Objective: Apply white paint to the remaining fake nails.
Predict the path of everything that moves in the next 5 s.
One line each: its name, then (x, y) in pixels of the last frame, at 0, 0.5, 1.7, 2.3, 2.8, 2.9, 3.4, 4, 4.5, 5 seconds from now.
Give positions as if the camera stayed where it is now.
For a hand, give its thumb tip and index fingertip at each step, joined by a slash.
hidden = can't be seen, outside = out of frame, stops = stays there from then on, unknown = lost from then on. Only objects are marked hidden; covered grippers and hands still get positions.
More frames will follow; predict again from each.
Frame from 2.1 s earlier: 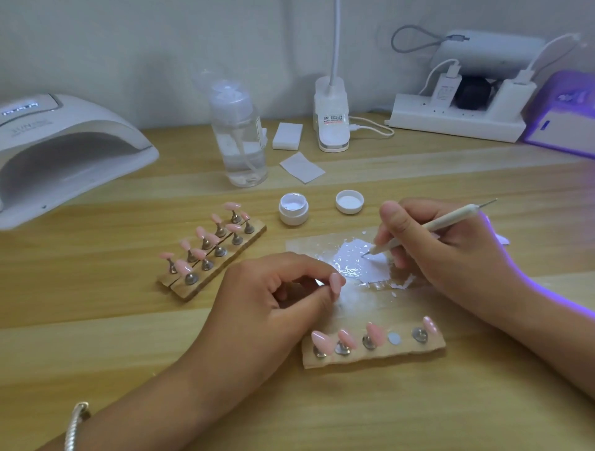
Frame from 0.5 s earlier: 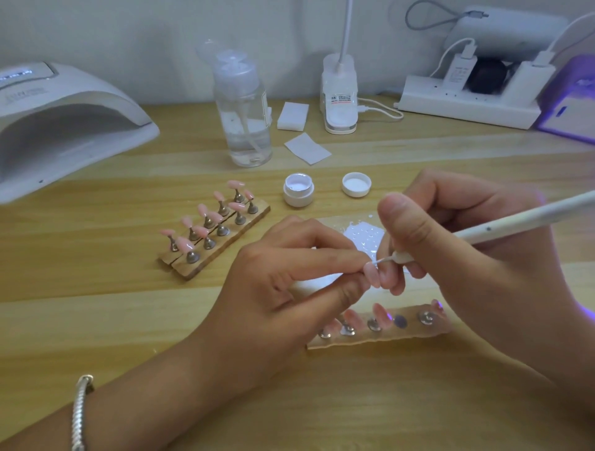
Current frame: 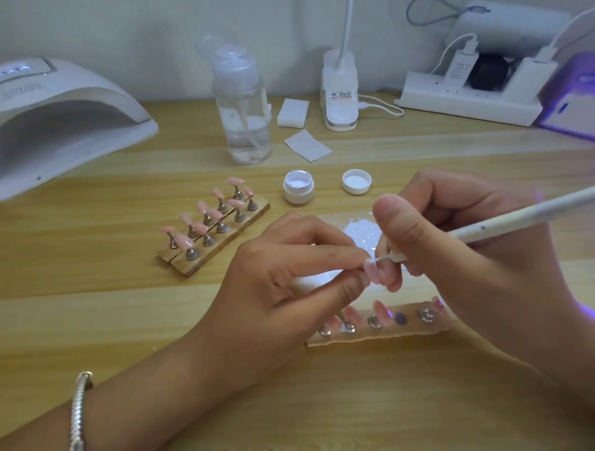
white dotting tool: hidden hidden (493, 190) (447, 208) (466, 200) (488, 190) (495, 226) (490, 229) stops

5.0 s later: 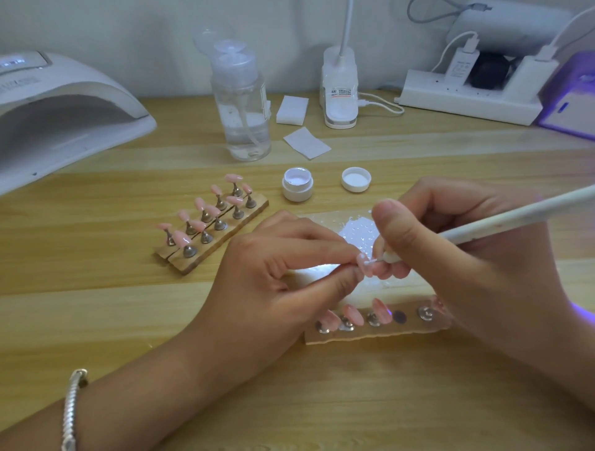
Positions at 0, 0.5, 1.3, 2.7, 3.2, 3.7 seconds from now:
white dotting tool: (488, 225) (505, 179) (448, 208) (492, 225) stops
pink fake nail on metal stand: (365, 265) (364, 262) (351, 249) (362, 261) stops
left hand: (360, 269)/(370, 264) (363, 265)/(372, 265) (350, 260)/(358, 259) (360, 271)/(374, 265) stops
right hand: (379, 202)/(392, 248) (418, 141)/(440, 193) (385, 188)/(386, 229) (377, 200)/(383, 246) (371, 208)/(381, 250) (370, 209)/(384, 253)

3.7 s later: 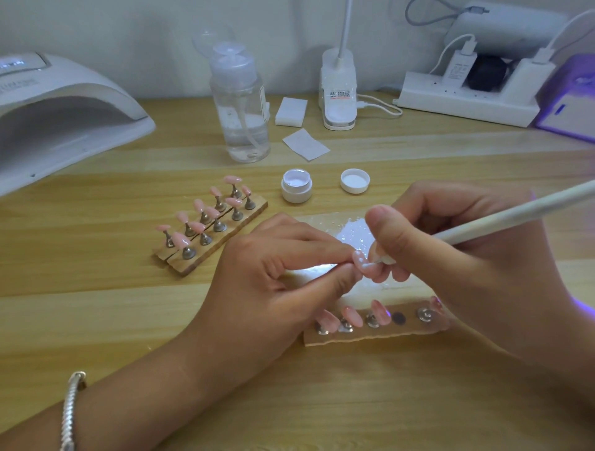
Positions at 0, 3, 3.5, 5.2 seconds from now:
white dotting tool: (488, 224) (524, 293) (419, 188) hidden
pink fake nail on metal stand: (360, 261) (409, 311) stops
pink fake nail on metal stand: (378, 312) (384, 323) (314, 221) hidden
left hand: (357, 272)/(373, 265) (385, 309)/(377, 311) (333, 238)/(338, 229) unknown
right hand: (369, 210)/(383, 254) (412, 305)/(413, 275) (372, 174)/(397, 212) unknown

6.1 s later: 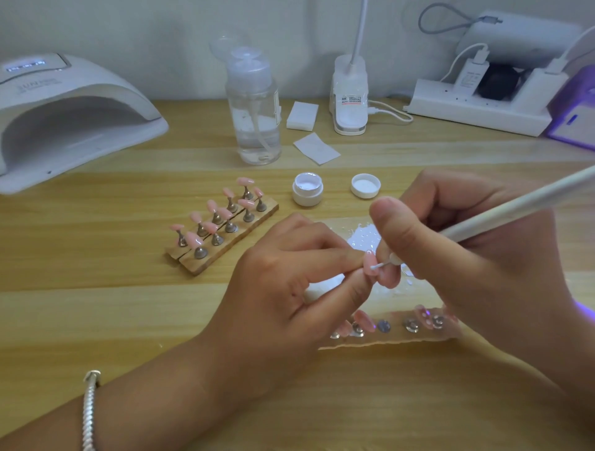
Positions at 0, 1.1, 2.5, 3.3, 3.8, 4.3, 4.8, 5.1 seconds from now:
white dotting tool: (490, 218) (507, 165) (509, 186) (499, 211) (497, 212) (496, 213) (501, 196) (504, 165)
left hand: (377, 267)/(395, 276) (371, 259)/(379, 269) (370, 259)/(376, 268) (375, 264)/(391, 258) (373, 266)/(390, 260) (375, 264)/(391, 259) (372, 264)/(388, 263) (374, 266)/(385, 272)
right hand: (374, 203)/(391, 251) (394, 169)/(421, 207) (401, 166)/(415, 212) (390, 184)/(395, 235) (385, 189)/(391, 237) (384, 194)/(391, 240) (401, 178)/(412, 233) (403, 145)/(420, 202)

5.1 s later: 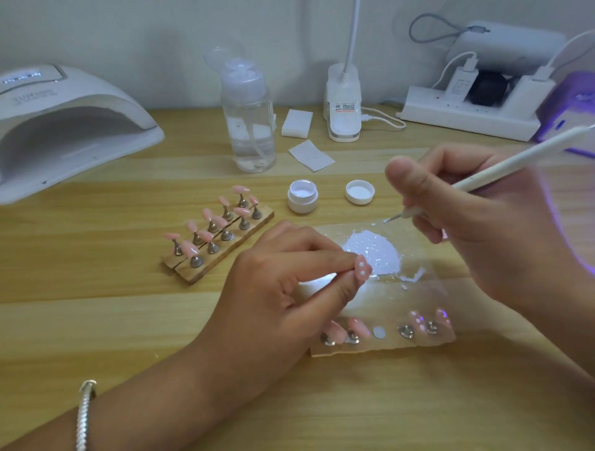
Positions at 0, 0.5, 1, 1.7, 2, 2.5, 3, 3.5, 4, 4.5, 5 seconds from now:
white dotting tool: (490, 174) (428, 205) (489, 191) (484, 218) (483, 218) (484, 217) (513, 176) (544, 221) outside outside outside
pink fake nail on metal stand: (361, 269) (358, 266) (362, 272) (364, 273) (365, 273) (363, 273) (362, 269) (357, 264) (384, 267) (426, 282) (440, 300)
small crumpled white wipe: hidden hidden hidden hidden hidden hidden hidden (493, 238) (521, 203) (466, 298) (466, 326)
left hand: (367, 273)/(378, 279) (364, 265)/(374, 274) (365, 275)/(378, 278) (369, 272)/(388, 265) (369, 273)/(384, 273) (371, 272)/(380, 268) (367, 273)/(380, 270) (369, 269)/(379, 268) (390, 271)/(411, 263) (446, 300)/(474, 280) (461, 319)/(494, 321)
right hand: (393, 155)/(411, 209) (372, 191)/(378, 233) (411, 156)/(399, 206) (377, 199)/(383, 250) (372, 206)/(384, 256) (372, 209)/(379, 254) (431, 128)/(430, 191) (480, 227)/(487, 220) (506, 213)/(536, 212) (471, 306)/(470, 286) (472, 329)/(459, 317)

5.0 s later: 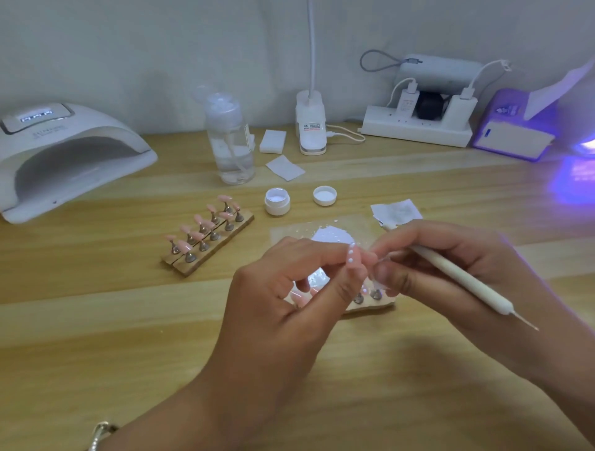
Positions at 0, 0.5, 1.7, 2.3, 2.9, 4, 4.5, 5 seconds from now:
white dotting tool: (457, 274) (479, 281) (491, 282) (480, 281) (481, 281) (468, 228) (452, 235) (446, 238)
pink fake nail on metal stand: (353, 256) (359, 265) (364, 270) (366, 274) (368, 276) (310, 244) (347, 292) (339, 292)
small crumpled white wipe: (374, 273) (383, 282) (390, 287) (391, 293) (392, 293) (433, 219) (428, 219) (419, 218)
left hand: (367, 267)/(383, 264) (369, 275)/(372, 276) (371, 276)/(386, 273) (373, 279)/(388, 275) (374, 282)/(384, 259) (329, 247)/(328, 248) (355, 298)/(355, 300) (354, 299)/(347, 294)
right hand: (378, 275)/(368, 267) (382, 279)/(383, 265) (392, 275)/(389, 270) (383, 279)/(382, 278) (383, 280)/(385, 281) (437, 219)/(434, 210) (424, 235)/(421, 212) (418, 241)/(413, 219)

